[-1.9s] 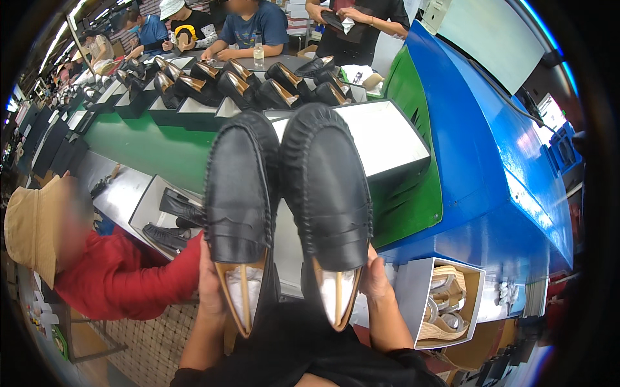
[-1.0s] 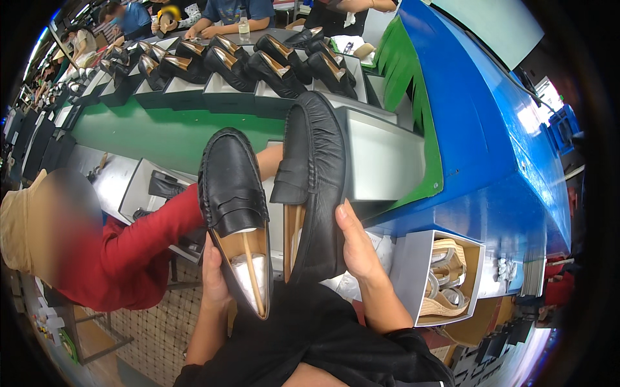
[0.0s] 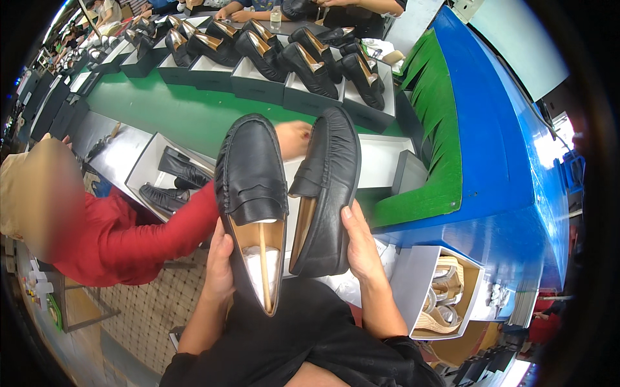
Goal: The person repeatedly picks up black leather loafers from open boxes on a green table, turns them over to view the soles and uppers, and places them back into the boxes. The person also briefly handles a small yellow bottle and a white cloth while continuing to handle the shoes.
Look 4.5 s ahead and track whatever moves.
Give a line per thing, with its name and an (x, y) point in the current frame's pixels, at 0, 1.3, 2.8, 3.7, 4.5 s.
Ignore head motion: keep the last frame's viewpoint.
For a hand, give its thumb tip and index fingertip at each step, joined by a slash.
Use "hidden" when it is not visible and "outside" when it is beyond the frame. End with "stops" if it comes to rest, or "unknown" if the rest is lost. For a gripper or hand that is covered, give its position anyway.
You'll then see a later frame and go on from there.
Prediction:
black leather loafer: (255, 211) (276, 233) (259, 194) stops
black leather loafer: (325, 193) (326, 227) (294, 222) (290, 223) (306, 221)
left hand: (226, 235)/(239, 203) (268, 253)/(255, 219) (292, 254)/(293, 259) (289, 273)/(288, 268) (271, 251)/(278, 249)
right hand: (343, 208)/(340, 187) (342, 229)/(340, 219) (308, 244)/(312, 219) (297, 265)/(311, 228) (320, 242)/(326, 220)

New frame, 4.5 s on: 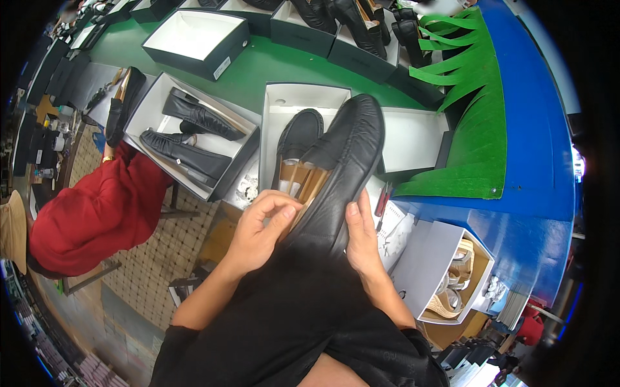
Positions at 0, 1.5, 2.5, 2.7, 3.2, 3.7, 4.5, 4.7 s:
black leather loafer: (334, 179) (363, 184) (369, 179) (363, 177) (350, 178) (347, 177) (342, 162) (325, 160)
left hand: (292, 211)/(299, 209) (280, 199)/(279, 164) (294, 216)/(274, 155) (307, 237)/(277, 159) (308, 256)/(283, 173) (303, 248)/(279, 173) (297, 238)/(297, 216) (305, 243)/(313, 210)
right hand: (348, 204)/(353, 179) (336, 226)/(365, 186) (344, 223)/(374, 178) (357, 216)/(377, 172) (383, 205)/(375, 167) (373, 201)/(372, 164) (338, 217)/(358, 167) (319, 225)/(344, 170)

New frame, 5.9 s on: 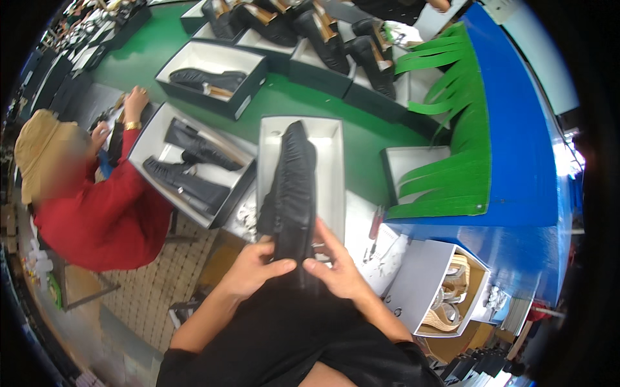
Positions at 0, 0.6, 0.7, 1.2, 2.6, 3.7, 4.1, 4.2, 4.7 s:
black leather loafer: (295, 203) (324, 187) (327, 189) (381, 178) (378, 161) (314, 183) (303, 206) (301, 210) (304, 216)
left hand: (292, 265)/(298, 252) (296, 220)/(310, 225) (292, 222)/(305, 219) (292, 238)/(297, 221) (293, 241)/(298, 226) (305, 246)/(308, 225) (297, 221)/(307, 232) (293, 216)/(303, 233) (306, 243)/(305, 250)
right hand: (303, 264)/(316, 214) (321, 239)/(339, 196) (330, 231)/(348, 195) (369, 209)/(404, 176) (343, 197)/(385, 160) (325, 222)/(334, 181) (314, 249)/(325, 201) (314, 250)/(324, 204) (316, 251)/(327, 208)

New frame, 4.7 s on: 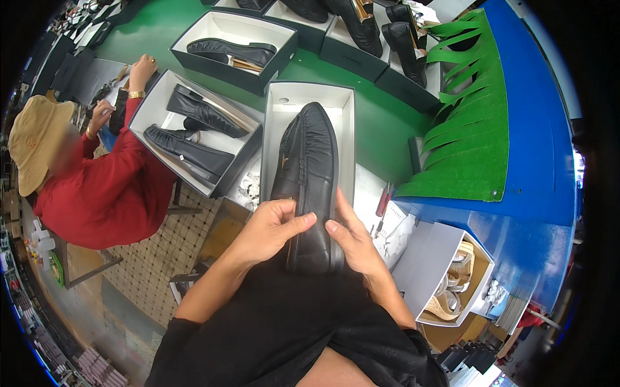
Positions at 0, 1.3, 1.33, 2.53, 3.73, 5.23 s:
black leather loafer: (284, 169) (284, 169) (284, 169) (284, 169) (299, 157) (297, 152)
black leather loafer: (314, 187) (336, 178) (337, 178) (340, 179) (330, 179) (334, 179)
left hand: (315, 216)/(313, 223) (304, 241)/(313, 206) (302, 241)/(313, 205) (296, 202)/(294, 185) (302, 185)/(276, 160) (300, 183)/(286, 163)
right hand: (324, 225)/(338, 180) (335, 228)/(357, 183) (336, 228)/(358, 183) (355, 202)/(363, 180) (340, 196)/(351, 176) (345, 200)/(358, 176)

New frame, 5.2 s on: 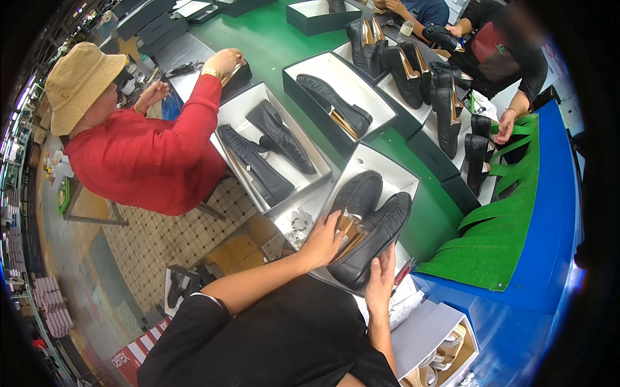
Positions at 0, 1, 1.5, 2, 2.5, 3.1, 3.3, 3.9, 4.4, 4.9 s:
black leather loafer: (353, 206) (356, 208) (347, 198) (341, 199) stops
black leather loafer: (372, 240) (380, 237) (369, 227) stops
left hand: (342, 233)/(336, 211) (342, 256)/(352, 227) (324, 237)/(330, 223) (326, 235)/(331, 227) (325, 230)/(330, 222) (330, 232)/(333, 223) (332, 234)/(335, 224) (355, 240)/(354, 221) (353, 247)/(351, 236) (356, 245)/(353, 235)
right hand: (376, 260)/(392, 244) (375, 260)/(395, 245) (386, 288)/(393, 282) (391, 305)/(394, 302) (392, 305)/(394, 304) (391, 306)/(396, 303) (391, 307)/(395, 303) (390, 307)/(396, 303) (389, 306)/(397, 302) (376, 274)/(391, 264)

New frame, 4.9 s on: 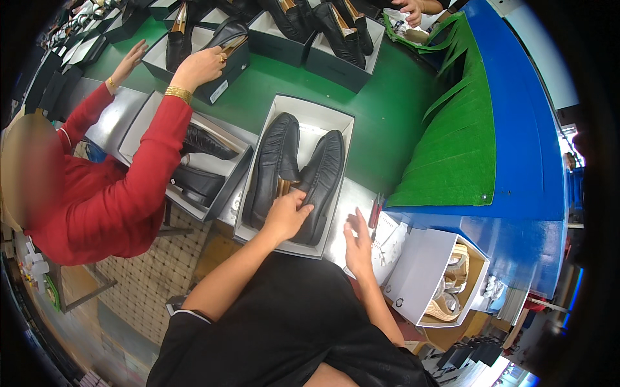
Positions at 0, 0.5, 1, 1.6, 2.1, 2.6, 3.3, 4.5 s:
black leather loafer: (273, 168) (273, 168) (284, 183) (288, 166) (251, 162) (237, 159) (175, 150) (135, 153)
black leather loafer: (319, 186) (315, 188) (326, 189) (344, 177) (313, 165) (307, 158) (231, 144) (201, 137)
open dark shoebox with white interior: (294, 177) (298, 177) (307, 183) (317, 166) (279, 159) (271, 153) (195, 146) (152, 141)
left hand: (311, 207)/(304, 198) (246, 204)/(244, 193) (245, 220)/(245, 209) (270, 249)/(254, 201) (234, 255)/(219, 207) (238, 275)/(211, 218) (137, 217)/(160, 195) (222, 221)/(214, 191)
right hand: (345, 226)/(357, 210) (325, 217)/(337, 198) (348, 219)/(351, 201) (368, 218)/(367, 195) (340, 212)/(344, 179) (329, 215)/(334, 181) (243, 182)/(260, 139) (232, 197)/(241, 168)

